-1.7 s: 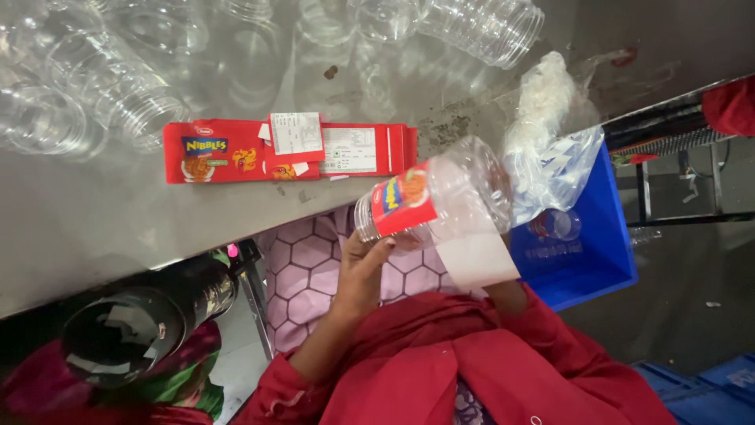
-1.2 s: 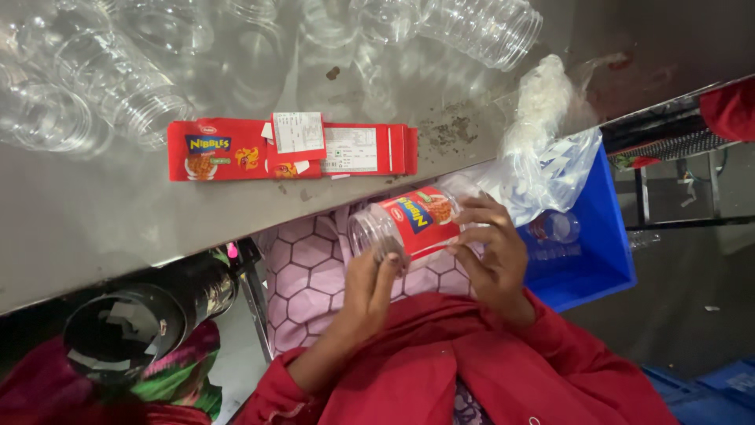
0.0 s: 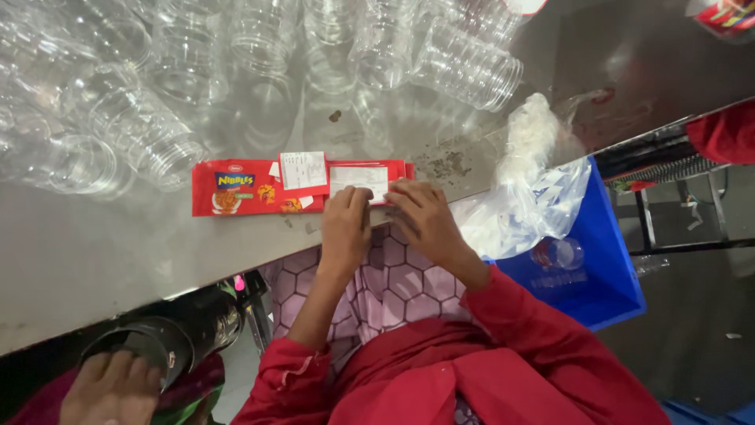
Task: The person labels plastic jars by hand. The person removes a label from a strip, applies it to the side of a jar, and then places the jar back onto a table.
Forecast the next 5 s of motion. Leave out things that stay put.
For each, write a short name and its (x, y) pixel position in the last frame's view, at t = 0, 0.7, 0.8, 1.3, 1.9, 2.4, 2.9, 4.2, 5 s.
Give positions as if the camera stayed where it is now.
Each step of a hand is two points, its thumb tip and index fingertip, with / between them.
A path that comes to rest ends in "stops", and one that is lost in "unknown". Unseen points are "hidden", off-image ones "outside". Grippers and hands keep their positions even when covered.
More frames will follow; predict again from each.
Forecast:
red Nibbles label: (348, 185) (434, 195) (448, 247) (412, 283) (412, 287) (412, 283) (409, 283) (313, 239) (379, 241)
left hand: (367, 206)/(370, 197) (386, 232)/(375, 207) (368, 228)/(374, 226) (413, 262)/(414, 250) (417, 269)/(416, 259) (417, 266)/(411, 255) (415, 269)/(411, 259) (234, 243)/(214, 243) (416, 266)/(417, 256)
right hand: (392, 219)/(388, 194) (527, 165)/(521, 164) (526, 185)/(517, 187) (419, 252)/(417, 248) (420, 254)/(418, 251) (440, 244)/(437, 244) (440, 250)/(440, 243) (412, 260)/(409, 253) (420, 260)/(415, 249)

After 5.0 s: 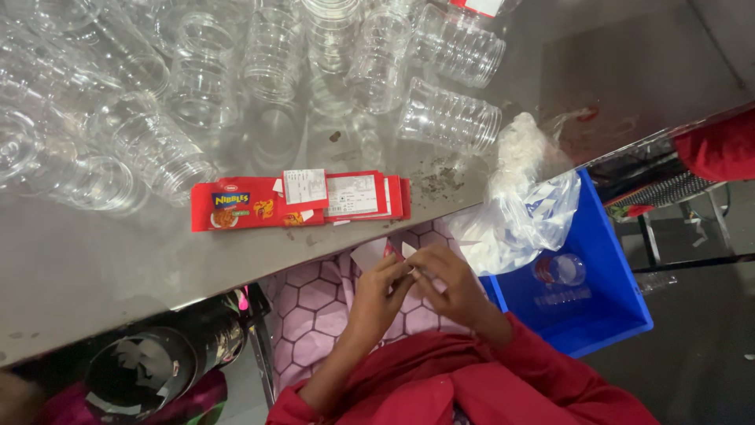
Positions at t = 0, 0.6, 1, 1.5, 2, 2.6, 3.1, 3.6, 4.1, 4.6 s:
clear plastic jar: (153, 148) (153, 148) (153, 148) (153, 148) (317, 216) (413, 298) (415, 300) (397, 225) (404, 245) (580, 112)
red Nibbles label: (377, 254) (393, 260) (386, 304) (419, 266) (451, 272) (399, 303) (412, 291) (393, 227) (402, 239) (567, 91)
white backing paper scrap: (408, 250) (550, 200) hidden hidden hidden hidden hidden hidden hidden hidden
left hand: (414, 278)/(414, 268) (374, 259)/(380, 260) (389, 257)/(400, 278) (201, 193)/(129, 168) (351, 243)/(309, 205) (371, 283)/(389, 252) (383, 310)/(387, 268) (395, 275)/(397, 260) (412, 300)/(401, 284) (373, 217)/(343, 189)
right hand: (417, 272)/(412, 261) (541, 203)/(550, 198) (439, 271)/(432, 249) (450, 263)/(439, 259) (465, 255)/(456, 247) (423, 300)/(429, 288) (440, 280)/(439, 270) (431, 258)/(467, 223) (442, 273)/(453, 258) (544, 179)/(648, 157)

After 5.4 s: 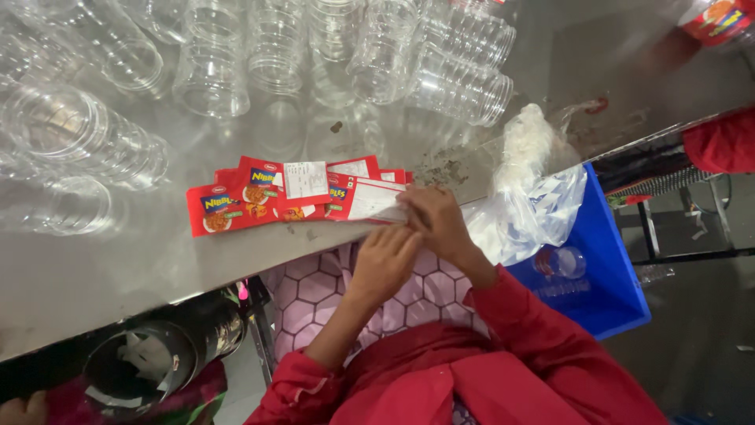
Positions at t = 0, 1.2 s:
red Nibbles label: (368, 199) (397, 273)
left hand: (409, 247)/(417, 234) (417, 276)/(416, 268)
right hand: (408, 213)/(405, 203) (423, 263)/(419, 258)

